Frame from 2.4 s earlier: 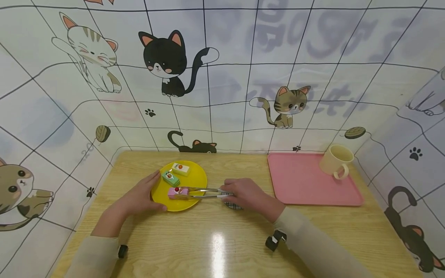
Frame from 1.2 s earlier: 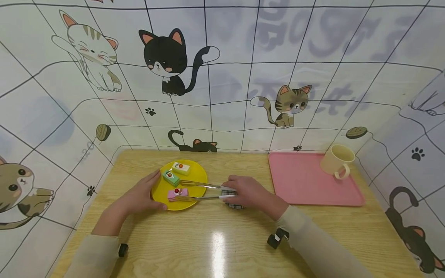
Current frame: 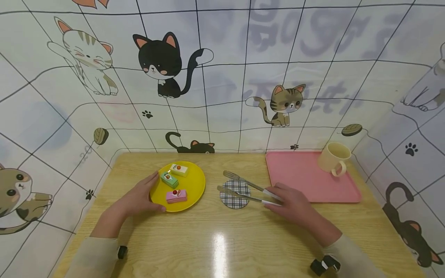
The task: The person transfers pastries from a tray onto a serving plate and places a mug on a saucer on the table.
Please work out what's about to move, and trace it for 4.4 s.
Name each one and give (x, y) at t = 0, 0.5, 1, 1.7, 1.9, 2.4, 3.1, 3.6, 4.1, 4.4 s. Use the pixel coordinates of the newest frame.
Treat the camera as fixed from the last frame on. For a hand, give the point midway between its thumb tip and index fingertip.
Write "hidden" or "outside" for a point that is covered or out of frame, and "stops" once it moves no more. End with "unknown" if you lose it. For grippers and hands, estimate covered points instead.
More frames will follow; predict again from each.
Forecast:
metal tongs: (262, 196) (285, 198) (305, 202) (327, 210) (331, 212) (333, 214) stops
right hand: (267, 200) (291, 204) (310, 206) (333, 215) (337, 218) (338, 218) (337, 216) (345, 199) (353, 175) (351, 168)

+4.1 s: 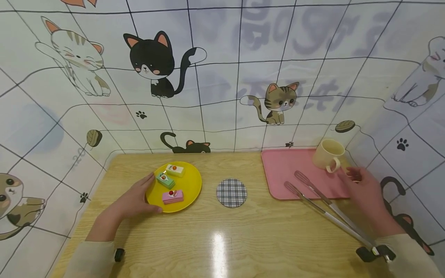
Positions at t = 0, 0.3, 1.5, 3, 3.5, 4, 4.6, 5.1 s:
cream mug: (329, 155) (329, 155) (328, 154) (328, 152) (325, 151) (317, 153) (303, 156) (294, 158)
right hand: (347, 171) (345, 165) (338, 163) (342, 161) (340, 162) (334, 163) (321, 165) (311, 168)

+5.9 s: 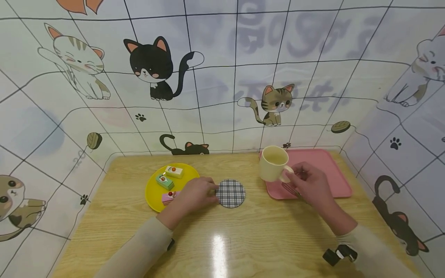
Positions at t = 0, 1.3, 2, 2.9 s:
cream mug: (274, 164) (243, 180) (235, 184) (233, 185)
right hand: (290, 174) (259, 189) (252, 193) (247, 198)

